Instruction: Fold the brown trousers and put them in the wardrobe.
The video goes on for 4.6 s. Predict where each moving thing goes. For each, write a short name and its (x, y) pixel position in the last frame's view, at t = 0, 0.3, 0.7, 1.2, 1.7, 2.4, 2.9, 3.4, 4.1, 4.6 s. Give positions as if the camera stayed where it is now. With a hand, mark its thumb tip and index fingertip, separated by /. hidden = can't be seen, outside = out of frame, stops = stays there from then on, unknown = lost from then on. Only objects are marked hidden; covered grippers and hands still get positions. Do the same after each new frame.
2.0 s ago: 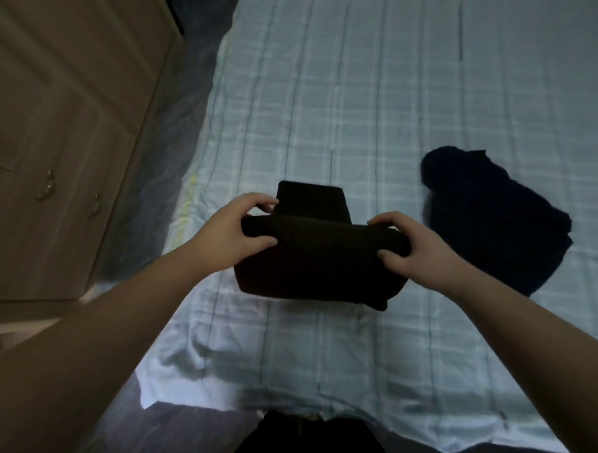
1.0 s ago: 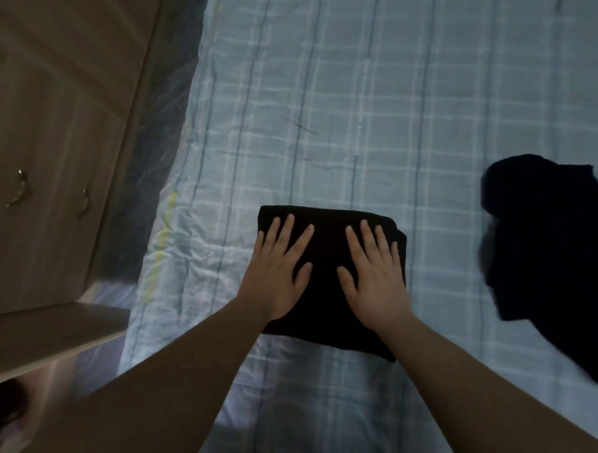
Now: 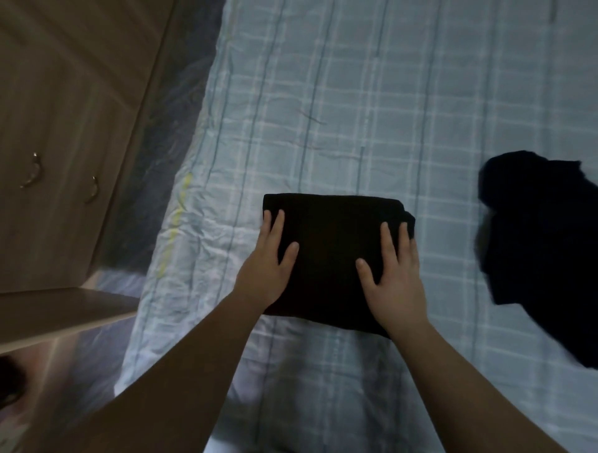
brown trousers: (334, 262) (332, 262) (311, 285) outside hidden hidden hidden outside outside hidden
left hand: (295, 242)/(281, 209) (299, 243)/(282, 212) (281, 272)/(256, 232) unknown
right hand: (360, 259)/(387, 223) (355, 262)/(381, 229) (334, 295)/(360, 248) unknown

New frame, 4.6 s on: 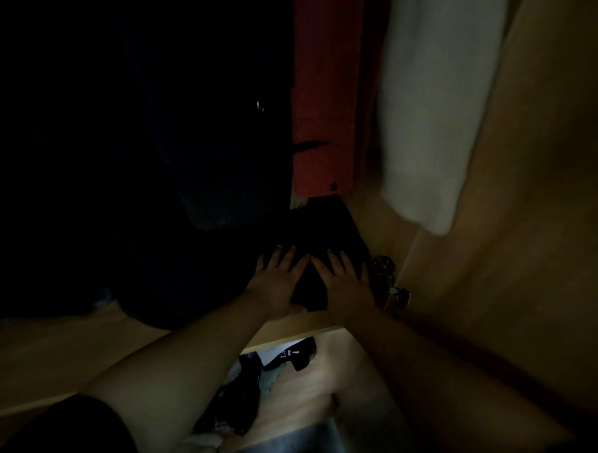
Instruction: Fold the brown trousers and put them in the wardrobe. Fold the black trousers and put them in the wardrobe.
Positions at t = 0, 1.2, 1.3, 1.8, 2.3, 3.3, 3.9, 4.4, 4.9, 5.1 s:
brown trousers: (313, 250) (314, 284) (314, 284) (314, 284) hidden hidden hidden hidden hidden hidden
left hand: (305, 305)/(306, 253) outside unknown
right hand: (306, 304)/(313, 254) outside unknown

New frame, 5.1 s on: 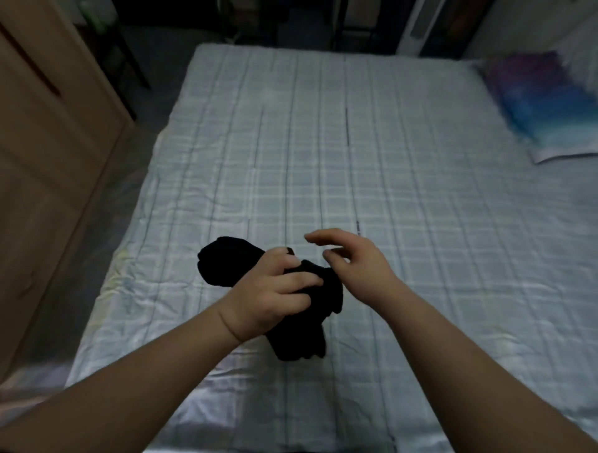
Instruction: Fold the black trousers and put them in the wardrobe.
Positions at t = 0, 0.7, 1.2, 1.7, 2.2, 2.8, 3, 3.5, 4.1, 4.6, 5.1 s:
black trousers: (299, 318) (356, 361) (426, 405) (358, 346) (287, 355) (347, 329) (309, 313) (244, 275) (331, 280) (297, 197) (244, 210)
left hand: (311, 284)/(301, 299) (334, 282)/(372, 245) (381, 334)/(417, 311) (338, 251)/(341, 248) (262, 190)/(265, 193) (187, 242)/(175, 237) (136, 127)/(117, 116) outside outside unknown
right hand: (329, 255)/(306, 236) (376, 295)/(383, 295) (429, 289)/(420, 251) (398, 262)/(397, 251) (356, 268)/(377, 238) (536, 119)/outside (564, 159)/(574, 140) (460, 249)/(445, 219) outside unknown

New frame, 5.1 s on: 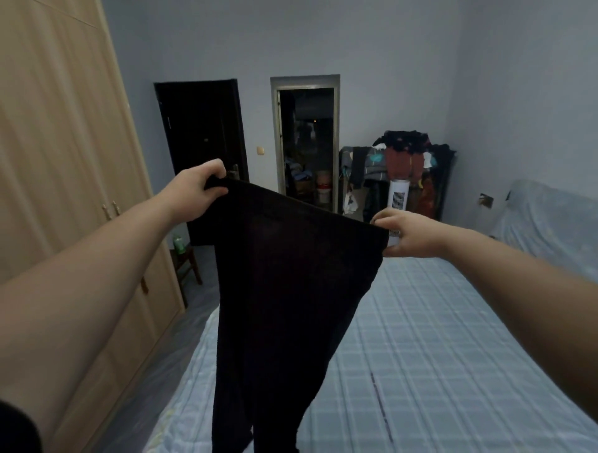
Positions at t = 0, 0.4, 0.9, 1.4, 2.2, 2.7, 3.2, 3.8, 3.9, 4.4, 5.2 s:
black trousers: (285, 313) (290, 329) (312, 303) (302, 312) (311, 357) (318, 377) (322, 403) (295, 414) (293, 413) (304, 417) (328, 395)
left hand: (226, 188)/(224, 184) (213, 210)/(226, 217) (221, 219)/(225, 214) (229, 201)/(220, 194) (247, 258)/(251, 265) (305, 321)/(309, 308) (315, 349)/(310, 325) (283, 336)/(289, 329) (279, 334)/(287, 327) (279, 336)/(286, 332) (307, 299)/(316, 297)
right hand: (379, 253)/(369, 240) (373, 258)/(367, 256) (379, 201)/(382, 194) (388, 208)/(383, 204) (372, 261)/(372, 266) (322, 326)/(317, 319) (338, 336)/(312, 340) (342, 374)/(318, 351) (333, 384)/(318, 359) (355, 375)/(339, 353) (358, 362)/(358, 330)

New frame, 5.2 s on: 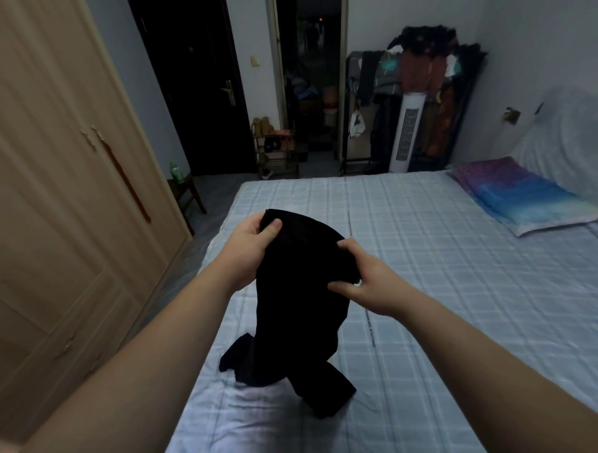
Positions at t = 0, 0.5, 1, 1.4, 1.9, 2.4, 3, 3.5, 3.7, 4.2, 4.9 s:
black trousers: (299, 313) (331, 315) (327, 282) (225, 355) hidden (145, 375) (298, 263) (304, 327) (304, 327) (300, 342) (298, 349)
left hand: (277, 222)/(288, 220) (302, 227)/(309, 228) (273, 165)/(281, 128) (89, 15)/outside unknown
right hand: (328, 284)/(328, 253) (380, 261)/(381, 255) (371, 180)/(362, 155) outside unknown

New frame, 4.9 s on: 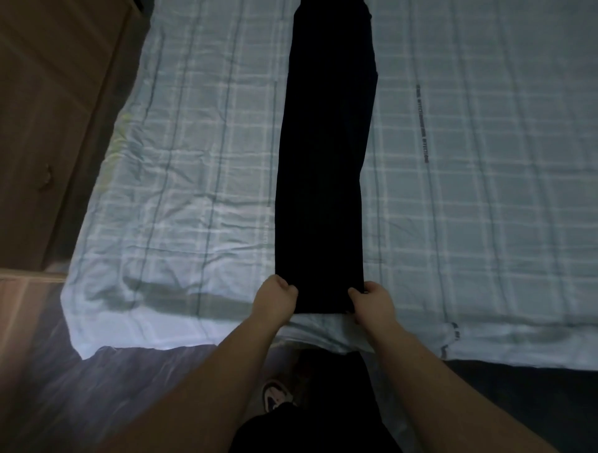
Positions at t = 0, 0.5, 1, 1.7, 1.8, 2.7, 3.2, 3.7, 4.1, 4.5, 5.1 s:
black trousers: (321, 159) (319, 159) (319, 159) (317, 180) (313, 200) (305, 235) (342, 108) (319, 167) (319, 177) stops
left hand: (290, 287)/(288, 291) (272, 296)/(272, 297) (284, 301)/(279, 301) (230, 372)/(248, 335) (214, 407)/(233, 381) unknown
right hand: (350, 289)/(349, 294) (339, 301)/(343, 306) (344, 308)/(357, 293) (374, 363)/(361, 342) (385, 384)/(371, 375) unknown

